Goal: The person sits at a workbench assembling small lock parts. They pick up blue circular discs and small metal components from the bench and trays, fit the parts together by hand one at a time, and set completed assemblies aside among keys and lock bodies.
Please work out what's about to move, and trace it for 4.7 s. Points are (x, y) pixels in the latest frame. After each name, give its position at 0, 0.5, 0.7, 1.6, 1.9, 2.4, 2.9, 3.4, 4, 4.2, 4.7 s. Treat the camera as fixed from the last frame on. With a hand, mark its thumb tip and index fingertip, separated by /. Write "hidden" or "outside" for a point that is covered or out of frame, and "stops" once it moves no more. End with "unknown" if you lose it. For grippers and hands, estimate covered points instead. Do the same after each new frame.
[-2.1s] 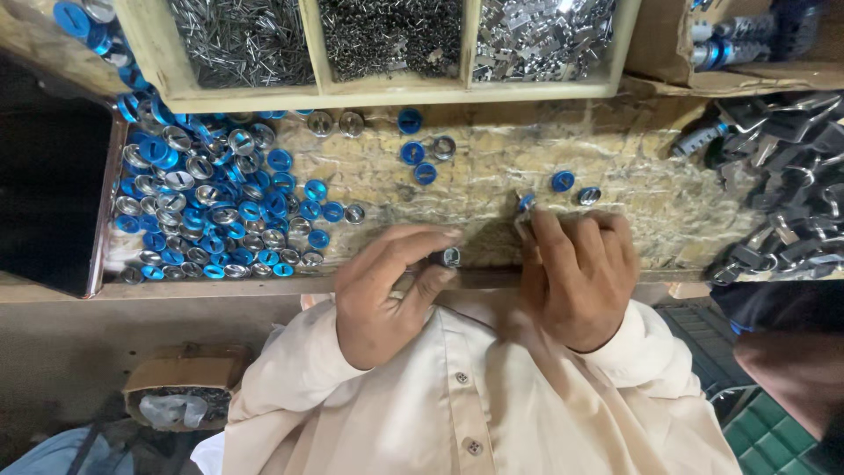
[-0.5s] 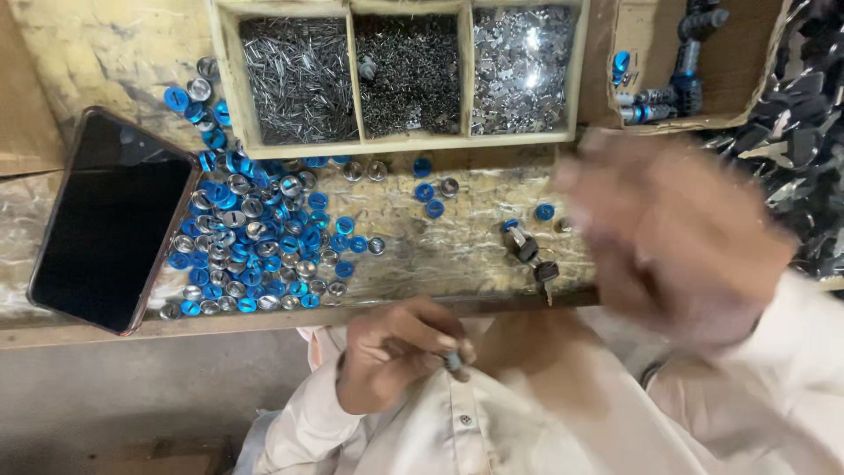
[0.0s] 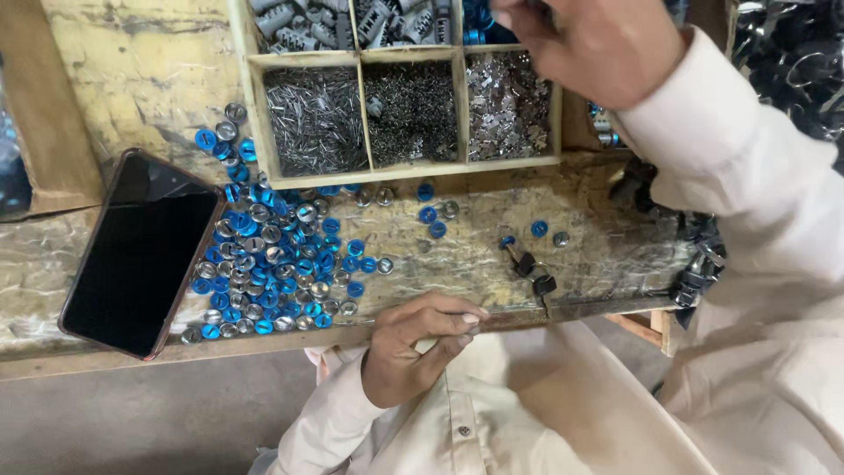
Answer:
grey lock cylinder: (454, 340) (449, 310) (454, 309) (482, 390) (441, 360) (450, 338) (453, 338) (456, 344) (471, 349) (482, 353) (490, 353)
blue slotted cap: hidden (487, 312) (484, 310) (491, 389) (439, 361) (449, 338) (452, 337) (461, 344) (473, 349) (485, 354) (495, 353)
black-headed keys on ring: hidden hidden hidden hidden hidden (606, 233) (662, 237) (509, 329) (513, 338) (525, 339) (534, 342)
left hand: (469, 336)/(468, 328) (452, 318)/(439, 313) (456, 315)/(444, 315) (484, 405)/(497, 380) (435, 378)/(440, 357) (445, 344)/(447, 326) (451, 342)/(454, 323) (453, 336)/(458, 321) (459, 353)/(467, 330) (471, 359)/(482, 335) (482, 360)/(489, 332)
right hand: (525, 24)/(524, 24) (498, 325)/(486, 289) (493, 324)/(494, 296) (478, 378)/(489, 372) (558, 305)/(579, 277) (600, 243)/(622, 232) (649, 251)/(681, 232) (520, 350)/(493, 308) (473, 401)/(525, 346) (508, 368)/(539, 344) (519, 356)/(515, 302)

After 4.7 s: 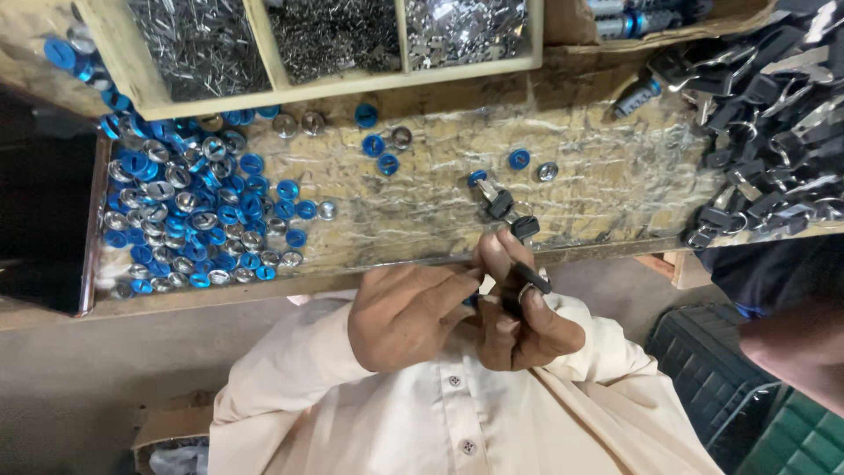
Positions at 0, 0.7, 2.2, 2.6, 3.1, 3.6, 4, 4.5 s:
pair of black-headed keys: (512, 215) (512, 215) (512, 215) (506, 212) (527, 208) (550, 202) (547, 191) (530, 244)
grey lock cylinder: (466, 301) hidden (676, 166) stops
blue slotted cap: (477, 177) (477, 177) (477, 177) (477, 177) (461, 198) (488, 167) (491, 171) (458, 225)
blue slotted cap: (472, 300) hidden hidden (676, 153) stops
black-headed keys on ring: (524, 284) (498, 276) hidden hidden hidden hidden hidden hidden
grey lock cylinder: hidden hidden outside (413, 302) (422, 279) (427, 277) (418, 267) (426, 272)
blue slotted cap: hidden hidden outside (417, 298) (427, 276) (430, 275) (420, 264) (430, 270)
left hand: (459, 306)/(463, 279) (471, 310)/(450, 278) (450, 282)/(424, 241) (412, 302)/(426, 271) (424, 285)/(427, 258) (435, 282)/(415, 261) (415, 266)/(430, 243) (423, 276)/(437, 252)
right hand: (508, 297)/(503, 241) (491, 329)/(515, 305) outside (484, 269)/(504, 226) (519, 229)/(493, 194) (553, 202)/(545, 185) (545, 206)/(545, 185) (532, 222)/(518, 196)

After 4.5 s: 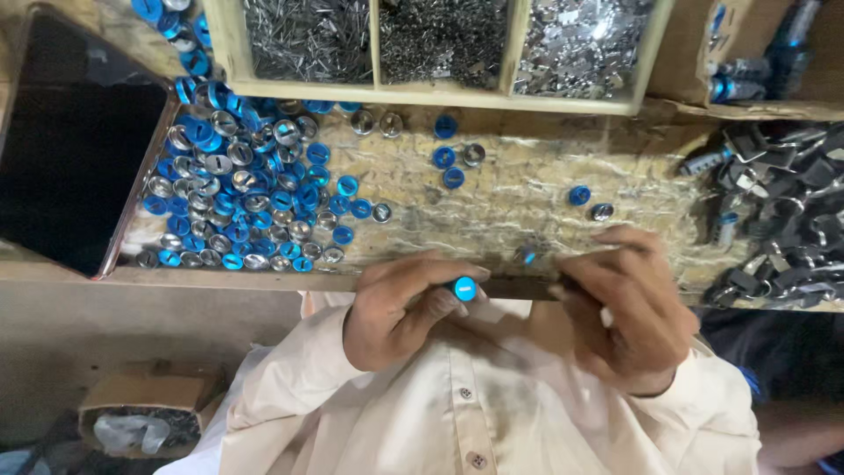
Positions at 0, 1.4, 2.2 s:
pair of black-headed keys: (564, 278) (516, 299) (505, 260)
grey lock cylinder: (460, 290) (474, 299) (461, 253)
blue slotted cap: (464, 289) (481, 297) (472, 245)
left hand: (457, 294)/(473, 272) (467, 308)/(482, 279) (475, 261)/(460, 251)
right hand: (576, 259)/(575, 234) (543, 319)/(537, 290) (505, 276)/(510, 246)

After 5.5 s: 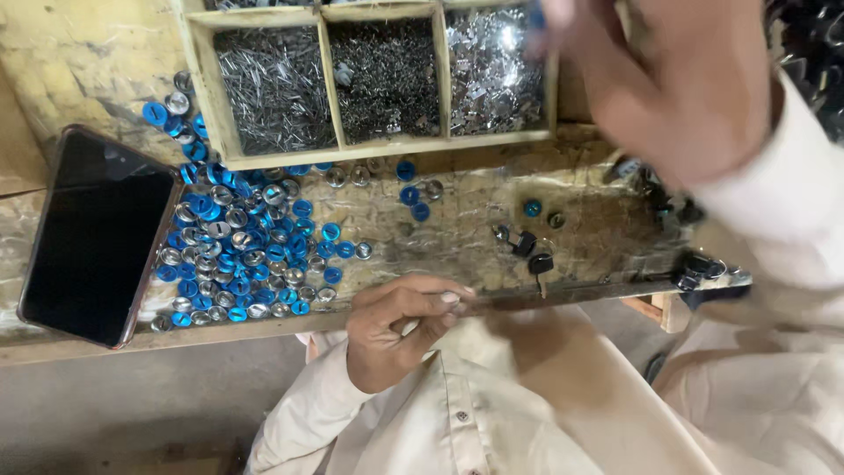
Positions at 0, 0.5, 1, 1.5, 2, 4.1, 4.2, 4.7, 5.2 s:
pair of black-headed keys: (533, 253) (533, 253) (533, 253) (533, 253) (533, 253) (533, 253) (533, 253) (513, 262) (523, 249)
grey lock cylinder: hidden (450, 301) (448, 323) (446, 324) (444, 324) hidden hidden hidden hidden
blue slotted cap: (501, 234) (501, 234) (501, 234) (501, 234) (501, 234) (501, 234) (501, 234) (488, 252) (506, 246)
blue slotted cap: (537, 18) (481, 305) (455, 323) (455, 325) (454, 327) hidden hidden hidden hidden
grey lock cylinder: hidden hidden hidden hidden hidden hidden (572, 166) (422, 346) (433, 315)
blue slotted cap: hidden hidden hidden hidden hidden hidden (561, 167) (427, 347) (440, 315)
left hand: (452, 313)/(447, 307) (451, 315)/(448, 308) (438, 328)/(426, 291) (497, 384)/(508, 362) (452, 332)/(451, 315) (450, 347)/(416, 274) (462, 359)/(428, 284) (413, 344)/(434, 328) (421, 312)/(441, 300)
right hand: (525, 93)/(506, 93) (502, 309)/(499, 279) (483, 324)/(469, 305) (504, 381)/(516, 356) (665, 192)/(686, 186) (584, 77)/(588, 58) (559, 176)/(553, 156) (521, 269)/(523, 238) (547, 274)/(537, 242)

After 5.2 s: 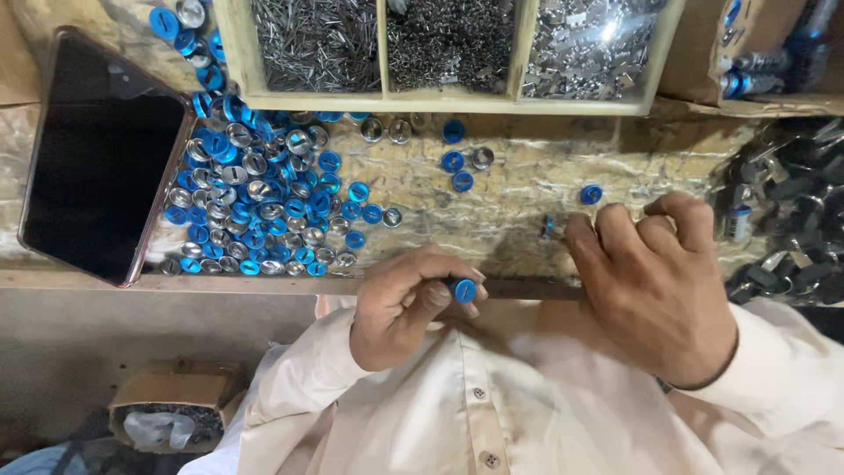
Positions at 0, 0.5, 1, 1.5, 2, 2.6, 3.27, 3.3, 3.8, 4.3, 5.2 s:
pair of black-headed keys: (570, 234) (604, 280) (514, 297) (508, 281) (491, 268) (539, 260) (578, 246) stops
blue slotted cap: (549, 227) (566, 209) stops
grey lock cylinder: (458, 290) (460, 295) (468, 292) (468, 275) (458, 253) (452, 263) (512, 315) (511, 316) (465, 288) hidden hidden
blue slotted cap: (464, 290) (466, 294) (478, 291) (480, 272) (472, 246) (521, 235) (566, 198) stops
left hand: (446, 287)/(468, 275) (450, 279)/(475, 277) (461, 279)/(476, 270) (465, 273)/(476, 254) (463, 263)/(451, 251) (466, 269)/(451, 249) (476, 323)/(458, 286) (472, 329)/(456, 290) (457, 300)/(458, 280) (475, 293)/(473, 287) (460, 316)/(468, 273)
right hand: (590, 264)/(587, 228) (559, 279)/(570, 240) (561, 326)/(532, 282) (532, 283)/(525, 257) (490, 293)/(494, 272) (530, 277)/(539, 265) (520, 316)/(519, 288) (519, 316)/(519, 289) (531, 315)/(525, 273) (705, 63)/(686, 3) (500, 325)/(505, 320)

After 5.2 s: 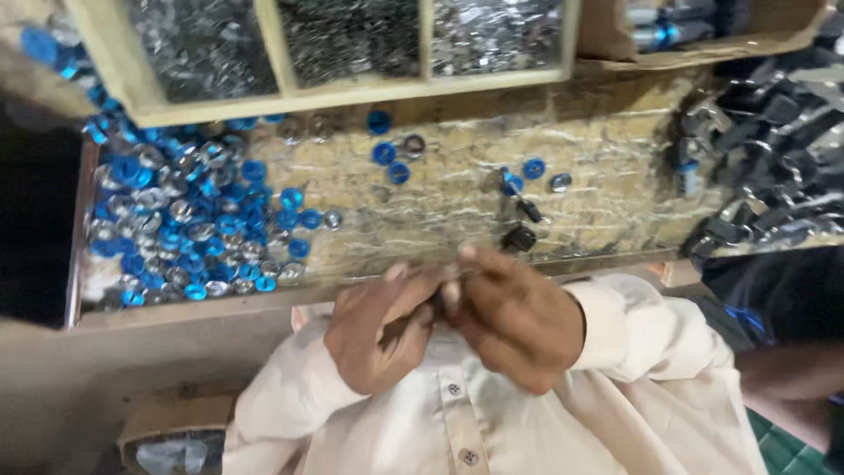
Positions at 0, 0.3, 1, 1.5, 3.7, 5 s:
grey lock cylinder: hidden (454, 348) (436, 297) (436, 294) hidden hidden
blue slotted cap: hidden (483, 355) (445, 299) (446, 295) hidden hidden
black-headed keys on ring: hidden hidden (681, 201) (658, 193) hidden hidden
left hand: (429, 309)/(425, 265) (468, 361)/(478, 325) (442, 306)/(447, 283) (446, 301)/(451, 279) (456, 287)/(428, 231) (431, 282)/(438, 261)
right hand: (471, 313)/(474, 306) (475, 349)/(474, 341) (669, 201)/(698, 182) (664, 218)/(684, 201) outside (534, 248)/(534, 227)

